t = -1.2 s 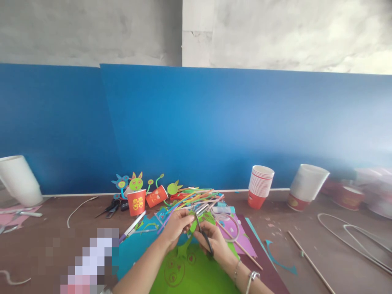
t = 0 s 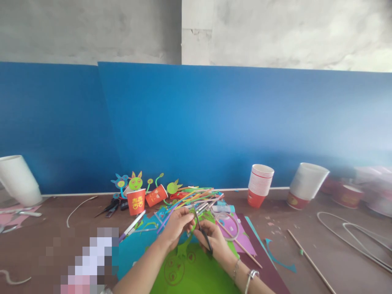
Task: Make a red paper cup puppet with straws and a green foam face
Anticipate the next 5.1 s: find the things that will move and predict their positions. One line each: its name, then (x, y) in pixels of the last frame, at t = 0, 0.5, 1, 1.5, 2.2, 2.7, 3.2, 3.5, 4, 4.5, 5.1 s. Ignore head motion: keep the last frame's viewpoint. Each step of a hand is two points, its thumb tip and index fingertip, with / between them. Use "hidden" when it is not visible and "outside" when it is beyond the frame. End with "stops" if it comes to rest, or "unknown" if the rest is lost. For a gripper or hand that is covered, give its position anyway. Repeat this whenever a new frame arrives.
green foam scrap: (192, 229) (191, 232) (192, 231) (192, 228) (189, 235) (188, 236) (191, 233) (191, 232) (192, 230) stops

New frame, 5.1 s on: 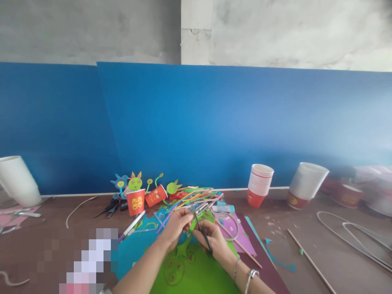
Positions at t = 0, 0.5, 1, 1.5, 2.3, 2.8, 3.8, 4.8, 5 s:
black-handled scissors: (201, 229) (200, 230) (200, 231) (206, 226) (219, 217) (211, 227) (220, 217) (204, 221) (211, 215)
green foam scrap: (192, 227) (192, 227) (192, 228) (195, 227) (206, 240) (204, 223) (206, 221) (196, 223) (185, 204)
left hand: (195, 215)/(190, 221) (195, 216)/(190, 221) (193, 218)/(188, 222) (193, 232)/(190, 234) (193, 248)/(188, 236) (171, 231)/(172, 222) (194, 249)/(200, 241) unknown
right hand: (190, 232)/(196, 234) (190, 233)/(196, 233) (189, 236)/(196, 237) (194, 228)/(199, 229) (211, 213)/(213, 217) (200, 225)/(204, 222) (220, 215)/(219, 207) (207, 222)/(199, 208) (198, 217)/(200, 207)

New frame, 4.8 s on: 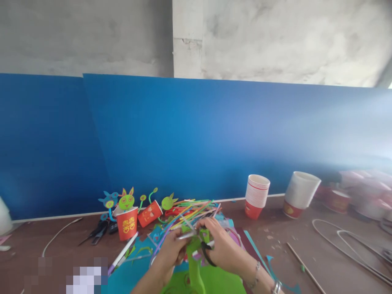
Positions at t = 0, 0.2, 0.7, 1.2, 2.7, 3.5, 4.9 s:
black-handled scissors: (203, 245) (210, 239) (189, 255) (192, 252) (194, 251) stops
green foam scrap: (195, 248) (182, 224) (180, 218) (185, 224) (185, 223) (185, 226) (187, 227)
right hand: (206, 246)/(198, 229) (197, 242)/(199, 229) (181, 260)/(183, 256) (185, 255)/(184, 251) (186, 255)/(187, 255) (185, 257)/(187, 257) (185, 253)/(187, 254)

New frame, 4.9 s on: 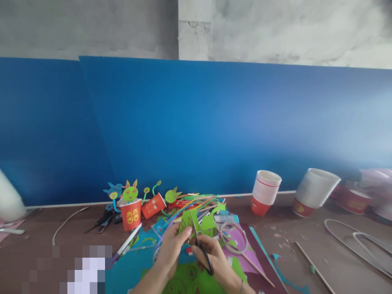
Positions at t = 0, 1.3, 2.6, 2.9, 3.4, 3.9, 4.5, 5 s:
green foam scrap: (192, 221) (191, 221) (184, 216) (181, 214) (186, 218) (188, 218) (189, 220) (189, 222)
left hand: (192, 227)/(191, 233) (191, 226)/(189, 231) (179, 217)/(180, 224) (176, 216)/(178, 226) (182, 219)/(182, 229) (183, 219)/(182, 229) stops
right hand: (189, 248)/(191, 248) (188, 247)/(191, 249) (188, 247)/(191, 255) (187, 252)/(189, 257) (191, 251)/(191, 252) stops

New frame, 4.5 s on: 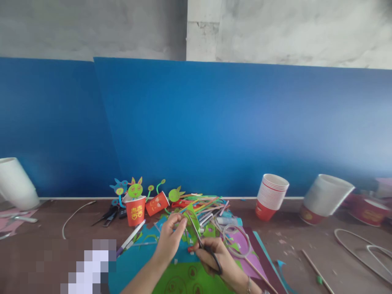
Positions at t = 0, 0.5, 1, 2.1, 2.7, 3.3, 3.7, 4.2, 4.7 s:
green foam scrap: (192, 220) (192, 221) (193, 222) (194, 225) (193, 227) (194, 229) (194, 230) (194, 231) (193, 233)
left hand: (186, 218)/(185, 228) (188, 220)/(185, 231) (188, 220)/(185, 229) (189, 222)/(187, 232) (191, 223)/(191, 232) (190, 223)/(190, 232) (191, 223)/(187, 232) (191, 225)/(189, 236) (191, 227)/(189, 238)
right hand: (193, 248)/(192, 253) (193, 250)/(191, 253) (192, 249)/(191, 254) (192, 248)/(188, 246) (193, 249)/(189, 248) (193, 250)/(191, 252) (193, 249)/(193, 254) (194, 249)/(202, 242) (194, 252)/(202, 244)

